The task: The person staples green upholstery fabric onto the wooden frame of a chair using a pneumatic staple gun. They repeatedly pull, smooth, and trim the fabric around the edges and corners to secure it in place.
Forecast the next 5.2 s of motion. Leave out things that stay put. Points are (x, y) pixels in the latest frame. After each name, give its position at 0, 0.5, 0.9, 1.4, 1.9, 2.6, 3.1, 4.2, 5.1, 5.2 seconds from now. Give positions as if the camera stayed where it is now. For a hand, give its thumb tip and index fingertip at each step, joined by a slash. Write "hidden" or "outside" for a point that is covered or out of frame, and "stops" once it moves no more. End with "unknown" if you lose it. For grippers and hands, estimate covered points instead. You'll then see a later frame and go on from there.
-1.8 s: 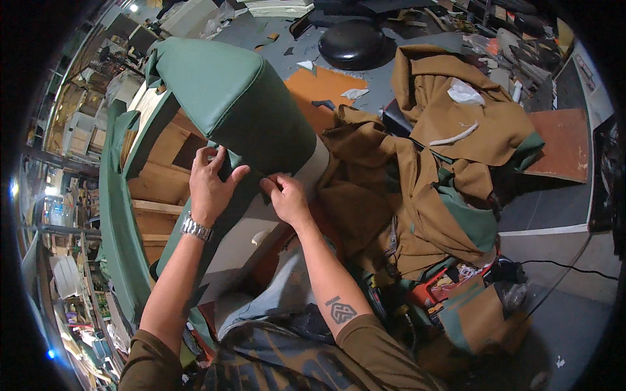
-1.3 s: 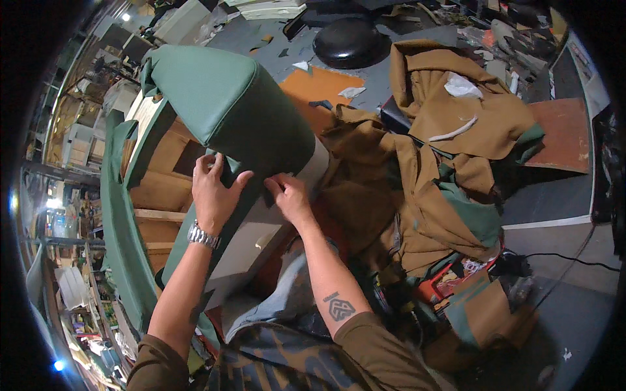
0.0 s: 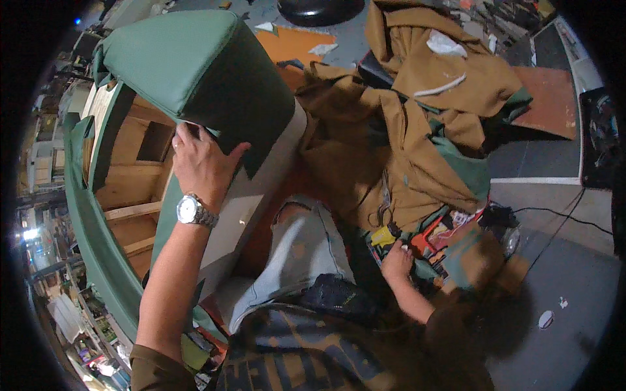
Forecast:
yellow pneumatic staple gun: (385, 239) (341, 181) (284, 175) (277, 167) (282, 156) hidden (264, 252) (227, 292) stops
green upholstery fabric panel: (176, 210) (172, 212) (172, 217) (173, 225) (179, 218) (198, 219) (198, 219) (200, 227) (201, 247) (200, 247)
left hand: (242, 146)/(200, 128) (240, 144)/(197, 130) (241, 144)/(199, 132) (243, 146)/(200, 136) (246, 144)/(201, 123) (265, 320)/(266, 305) (250, 307)/(227, 301) (212, 298)/(216, 297) (208, 299)/(209, 299) (204, 301)/(203, 300)
right hand: (386, 256)/(399, 242) (326, 206)/(332, 188) (286, 198)/(283, 171) (280, 193)/(278, 166) (292, 182)/(296, 160) unknown

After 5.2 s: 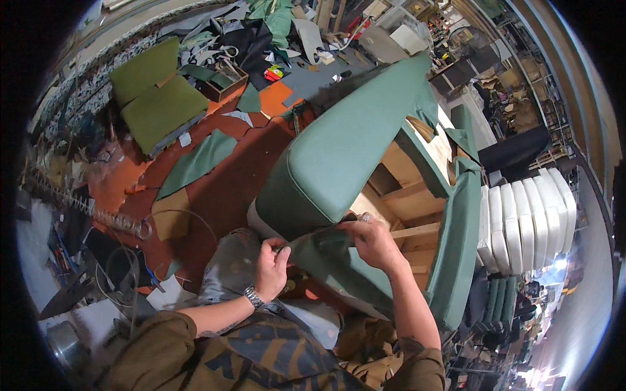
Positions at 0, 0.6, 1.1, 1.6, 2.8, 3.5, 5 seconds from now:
left hand: (287, 248)/(281, 239) (309, 260)/(299, 243) (315, 261)/(307, 256) (309, 244)/(304, 243) (316, 241)/(305, 244) (322, 239)/(310, 242) (314, 237)/(306, 238)
right hand: (354, 233)/(341, 224) (360, 240)/(358, 231) (345, 232)/(347, 221) (339, 226)/(340, 211) (342, 228)/(353, 219) (344, 216)/(352, 214) (331, 223)/(349, 223)

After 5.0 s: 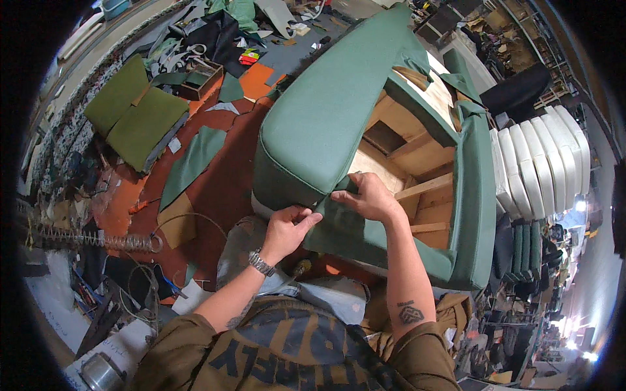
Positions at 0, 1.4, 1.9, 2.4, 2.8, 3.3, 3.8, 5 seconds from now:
green upholstery fabric panel: (370, 239) (378, 238) (375, 238) (382, 241) stops
left hand: (317, 216)/(310, 218) (297, 207)/(283, 209) (297, 207)/(282, 210) (300, 212)/(291, 211) (307, 225)/(304, 219) (307, 220)/(303, 219) (311, 213)/(307, 210) (306, 214)/(296, 214)
right hand: (332, 198)/(352, 195) (299, 239)/(320, 205) (363, 255)/(400, 234) (313, 213)/(330, 187) (316, 211)/(332, 185) (317, 209)/(330, 183) (318, 207)/(329, 184) (312, 208)/(329, 185)

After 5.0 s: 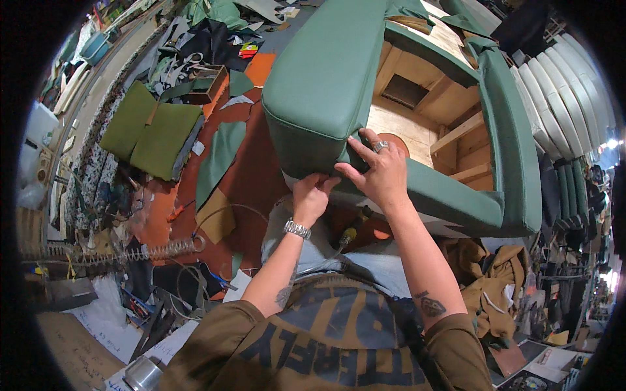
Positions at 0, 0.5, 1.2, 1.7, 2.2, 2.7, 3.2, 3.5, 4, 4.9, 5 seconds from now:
yellow pneumatic staple gun: (354, 227) (354, 227) (354, 227) (354, 227) (355, 225) (368, 225) (314, 227) (322, 223) (313, 218) (299, 216) (297, 216)
green upholstery fabric panel: (423, 193) (422, 190) (418, 186) (414, 188) stops
left hand: (338, 178)/(329, 181) (330, 178)/(315, 178) (325, 176)/(338, 156) (318, 176)/(329, 155) (314, 177)/(327, 154) (312, 178)/(325, 158) (307, 177)/(319, 156) (303, 175)/(318, 156) (308, 174)/(324, 156) stops
right hand: (340, 168)/(352, 141) (339, 173)/(352, 137) (336, 172)/(348, 137) (353, 219)/(361, 234) (343, 219)/(340, 222) (337, 236)/(338, 236) (298, 240)/(317, 213) (299, 237)/(327, 211) (298, 219)/(312, 206) (293, 217)/(304, 203) (291, 218)/(304, 202)

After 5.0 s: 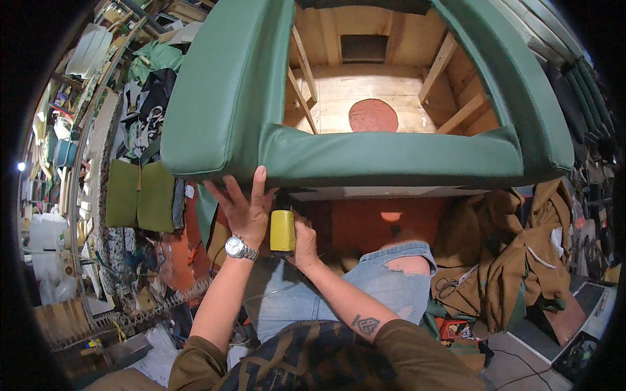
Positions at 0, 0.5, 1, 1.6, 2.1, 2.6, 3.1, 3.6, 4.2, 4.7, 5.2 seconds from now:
yellow pneumatic staple gun: (282, 231) (306, 236) (332, 231) hidden hidden hidden hidden hidden hidden hidden hidden
metal scissors: (456, 283) (456, 283) (456, 283) (456, 283) (456, 283) (456, 283) (458, 282) (458, 281) (495, 263) (494, 232) (504, 215)
green upholstery fabric panel: (389, 160) (400, 160) (400, 160) (400, 160) (400, 160) (400, 160) (405, 155) (402, 158) (390, 155) (384, 154) (391, 154)
left hand: (270, 188)/(265, 169) (268, 189)/(262, 169) (277, 187)/(271, 164) (283, 194)/(278, 162) (271, 199)/(265, 167) (387, 170)/(396, 142) (480, 136)/(472, 128) (477, 190)/(475, 183) (482, 163)/(470, 164) stops
right hand: (279, 233)/(287, 214) (313, 249)/(318, 222) (340, 242)/(343, 232) (300, 140)/(290, 112) (425, 216)/(424, 209) (432, 288)/(443, 287) (427, 287)/(448, 287) (428, 282)/(448, 283) (457, 265)/(458, 258) (431, 237)/(413, 217) (451, 210)/(434, 199)

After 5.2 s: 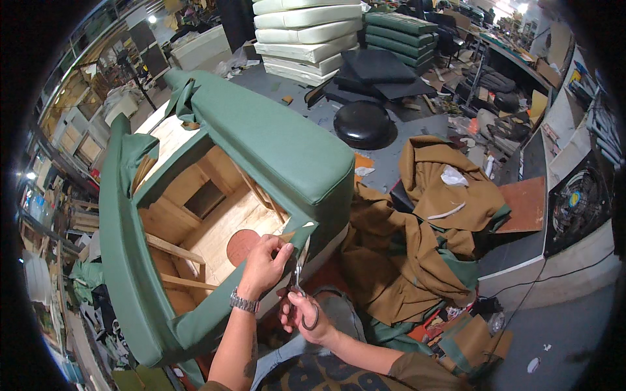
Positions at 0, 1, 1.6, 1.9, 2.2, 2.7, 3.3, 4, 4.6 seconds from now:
metal scissors: (298, 283) (307, 278) (319, 258) (327, 240) (335, 256) (298, 274) (292, 299) (251, 325) (235, 325)
green upholstery fabric panel: (233, 293) (233, 299) (238, 295) (240, 291) (225, 311) (225, 311) (241, 294) stops
left hand: (290, 248)/(284, 252) (293, 255)/(288, 258) (302, 241)/(301, 236) (305, 227)/(304, 231) (249, 342)/(254, 343) (184, 362)/(183, 353) (202, 315)/(198, 311) (221, 347)/(208, 339) (212, 336)/(220, 331)
right hand: (290, 295)/(279, 295) (304, 284)/(295, 299) (320, 260)/(313, 277) (325, 238)/(321, 257) (330, 265)/(332, 275) (291, 290)/(297, 294) (290, 326)/(299, 323) (266, 346)/(254, 316) (247, 351)/(239, 318)

